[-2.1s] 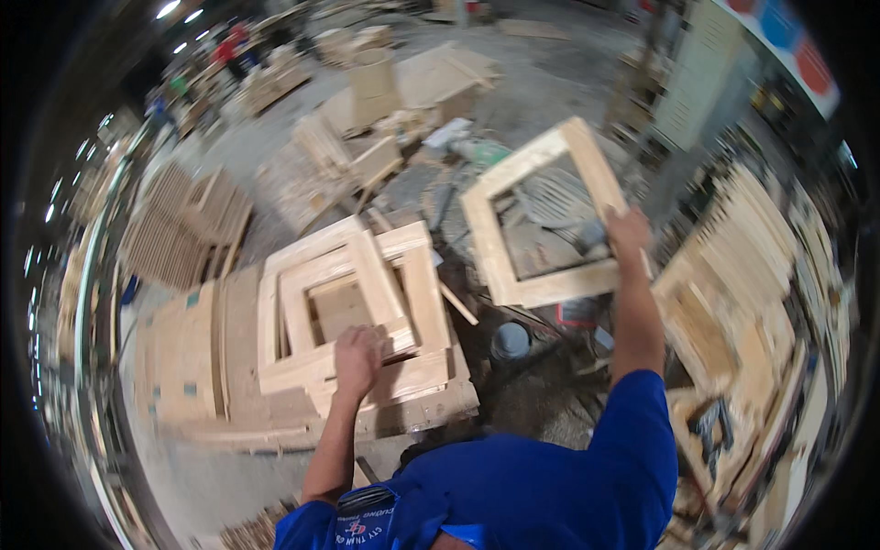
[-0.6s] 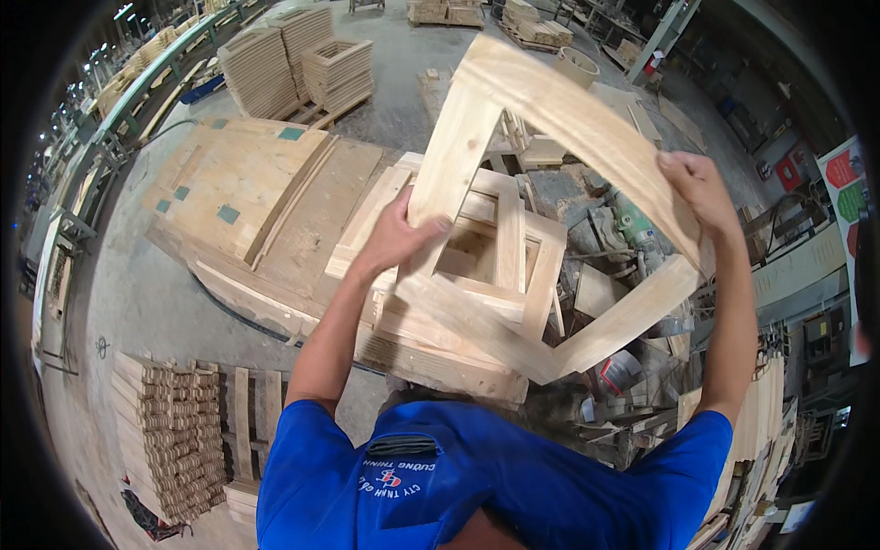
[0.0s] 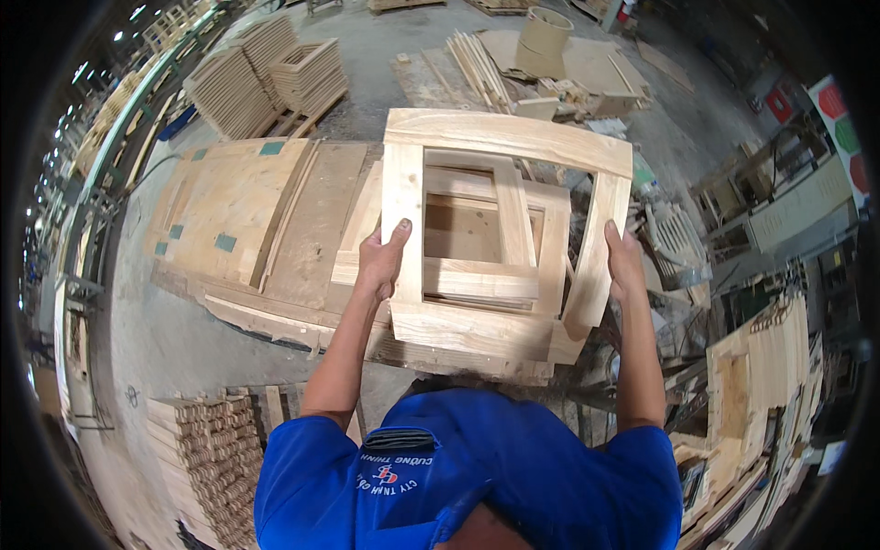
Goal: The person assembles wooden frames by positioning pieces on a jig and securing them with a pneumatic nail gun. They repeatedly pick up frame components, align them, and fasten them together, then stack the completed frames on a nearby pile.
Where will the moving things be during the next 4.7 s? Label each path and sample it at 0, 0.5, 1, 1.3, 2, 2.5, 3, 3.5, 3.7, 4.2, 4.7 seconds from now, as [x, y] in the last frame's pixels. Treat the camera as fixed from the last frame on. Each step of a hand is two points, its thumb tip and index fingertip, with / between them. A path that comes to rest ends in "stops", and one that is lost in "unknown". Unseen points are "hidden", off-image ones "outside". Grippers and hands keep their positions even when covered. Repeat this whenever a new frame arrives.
assembled wooden frame: [506, 234] [499, 241] [489, 247] [486, 251] [483, 257] [485, 255] [482, 255] [474, 256] [485, 251] stops
left hand: [410, 220]/[410, 223] [435, 236]/[403, 226] [431, 251]/[399, 247] [432, 249]/[398, 250] [429, 250]/[398, 251] [426, 250]/[400, 255] [422, 253]/[390, 249] [417, 252]/[386, 251] [426, 247]/[394, 245] [414, 241]/[381, 217] [603, 384]/[610, 369]
right hand: [608, 221]/[603, 217] [573, 218]/[587, 215] [548, 234]/[566, 230] [547, 236]/[565, 232] [550, 241]/[562, 235] [553, 243]/[562, 234] [546, 244]/[557, 237] [543, 246]/[556, 240] [556, 250]/[566, 249] [564, 329]/[570, 325] [557, 467]/[555, 466]

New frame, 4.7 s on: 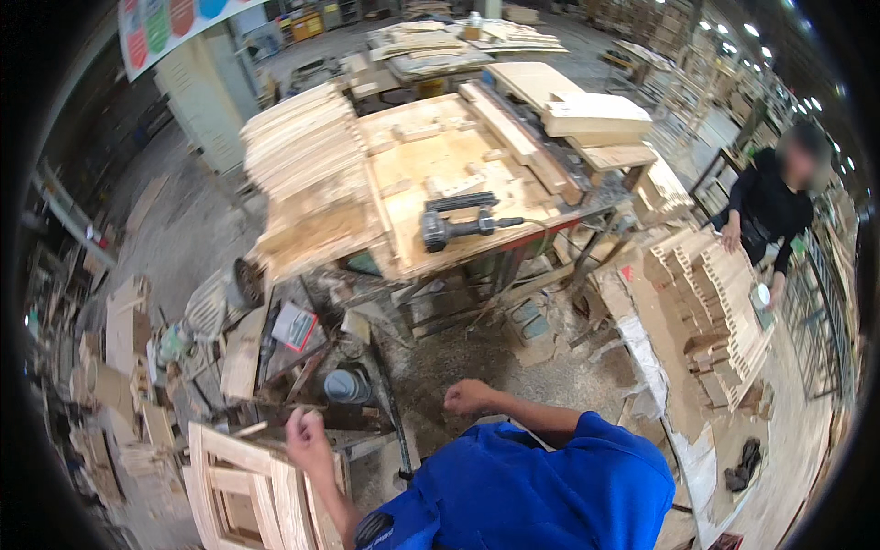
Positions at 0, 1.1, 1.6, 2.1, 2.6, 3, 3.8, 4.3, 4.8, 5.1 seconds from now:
long mortised wooden stile: [598, 129] [598, 129] [598, 129] [597, 128] [541, 99] [400, 160] [388, 155] [387, 178] stops
short tenoned wooden rail: hidden hidden hidden hidden hidden hidden [304, 91] [374, 106] [459, 169] [460, 165]
left hand: [308, 420]/[297, 411] [286, 106]/[274, 101] [357, 102]/[357, 90] [481, 116]/[479, 111] [544, 106]/[530, 97] [418, 158]/[383, 159] [409, 157]/[396, 161] [413, 120]/[403, 123] [459, 165]/[455, 166] [410, 219]/[413, 225]
right hand: [442, 406]/[445, 403] [493, 210]/[487, 213] [563, 131]/[565, 146] [565, 132]/[576, 144] [525, 186]/[531, 158] [491, 193]/[481, 190] [330, 93]/[327, 76] [418, 128]/[420, 107] [482, 159]/[454, 142] [475, 181]/[456, 160]

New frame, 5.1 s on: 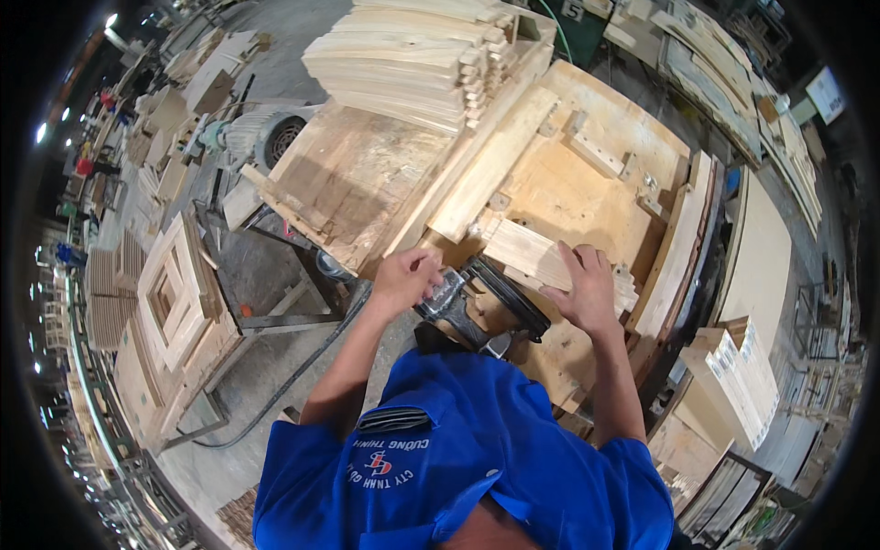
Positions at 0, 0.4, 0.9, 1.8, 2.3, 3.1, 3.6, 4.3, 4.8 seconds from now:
long mortised wooden stile: [495, 162] [492, 163] [500, 155] [496, 152] [508, 248] [528, 259] [528, 259] [514, 133] [517, 129]
short tenoned wooden rail: hidden hidden hidden outside [438, 11] [612, 160] [569, 175] [619, 150] [601, 138]
left hand: [434, 255]/[438, 259] [444, 225]/[446, 243] [451, 213]/[452, 229] [449, 218]/[454, 235] [477, 212]/[486, 213] [524, 161]/[541, 173] [530, 151]/[527, 160] [513, 160]/[520, 135] [512, 159]/[520, 134]
right hand: [549, 291]/[562, 246] [537, 280]/[549, 237] [533, 269]/[546, 228] [516, 210]/[531, 178] [479, 17]/[493, 0] [570, 211]/[576, 191] [584, 198]/[586, 160] [614, 162]/[621, 134] [597, 146]/[601, 122]

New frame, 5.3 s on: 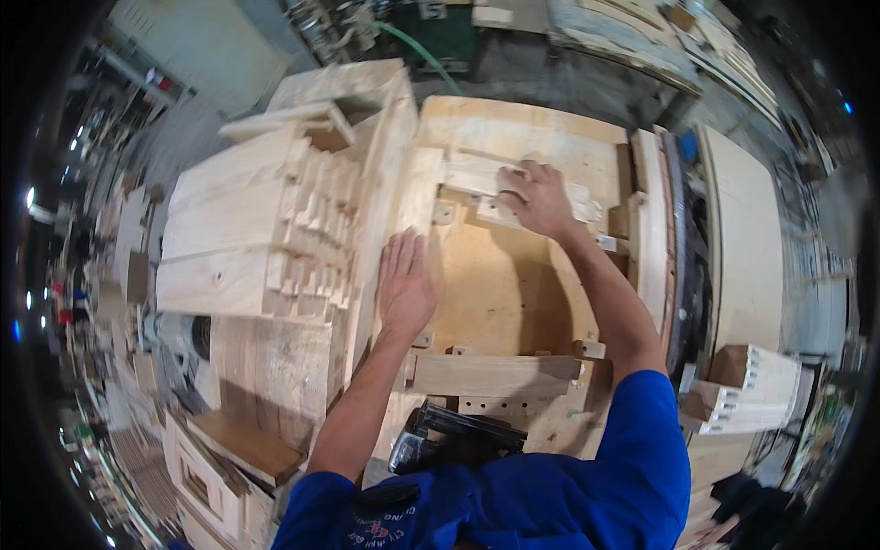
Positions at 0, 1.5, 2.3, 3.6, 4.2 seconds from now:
long mortised wooden stile: [410, 245] [402, 284] stops
short tenoned wooden rail: [495, 375] [495, 375] [495, 375] [506, 364] [511, 366]
long mortised wooden stile: hidden [719, 325] [606, 274] [599, 287] [600, 284]
left hand: [420, 274]/[415, 238] [651, 307]/[659, 292] [598, 269]/[592, 276] [601, 261]/[598, 264] [600, 259]/[599, 261]
right hand: [501, 199]/[500, 173] [585, 431]/[587, 402] [585, 320]/[616, 308] [486, 389]/[517, 352] [485, 389]/[518, 351]

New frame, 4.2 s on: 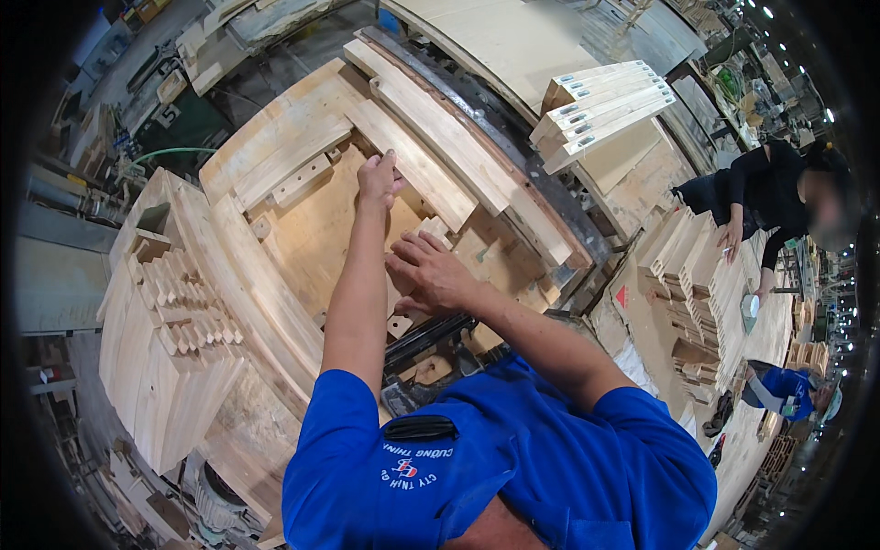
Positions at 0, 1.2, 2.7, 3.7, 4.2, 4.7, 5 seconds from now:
short tenoned wooden rail: [399, 272] [390, 261] [395, 276] [386, 284] stops
long mortised wooden stile: [413, 162] [408, 152] [413, 165] [392, 166] stops
left hand: [394, 147]/[396, 149] [401, 133]/[404, 135] [396, 146]/[400, 154] [389, 170]/[389, 179] [433, 282]/[387, 247] [434, 292]/[383, 250] [433, 293]/[385, 249]
right hand: [402, 307]/[389, 256] [390, 300]/[387, 273] [399, 306]/[386, 271] [396, 308]/[381, 272] [450, 383]/[435, 361] [443, 397]/[431, 373] [443, 396]/[431, 371]

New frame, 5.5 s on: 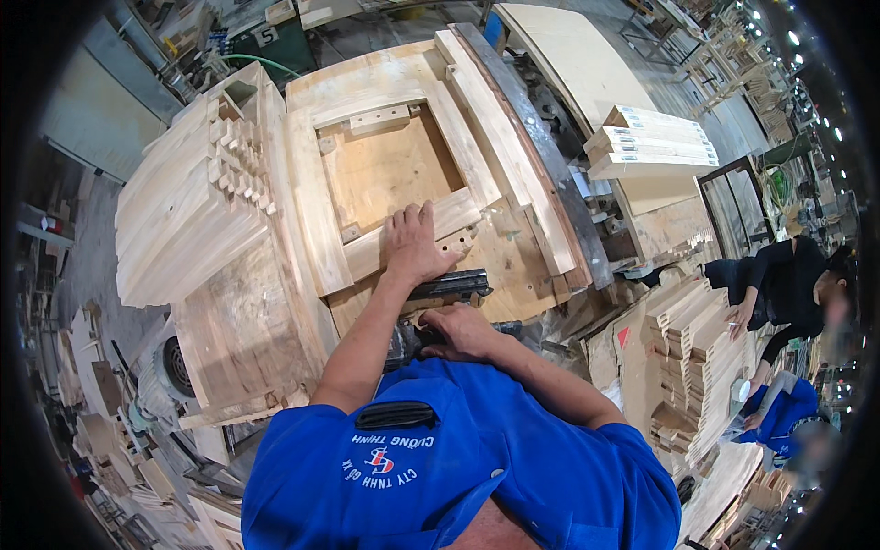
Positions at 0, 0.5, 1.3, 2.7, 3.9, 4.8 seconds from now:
black pneumatic nail gun: [440, 313] [440, 311] [443, 318] [532, 211] [399, 92] [394, 138]
left hand: [455, 254]/[426, 201] [455, 258]/[426, 201] [454, 258]/[427, 205] [516, 231]/[515, 237] [396, 120]/[395, 125] [393, 167]/[388, 185]
right hand: [428, 355]/[427, 322] [429, 352]/[426, 319] [437, 353]/[432, 312] [526, 170]/[509, 192] [384, 60]/[378, 85] [368, 111]/[365, 134]

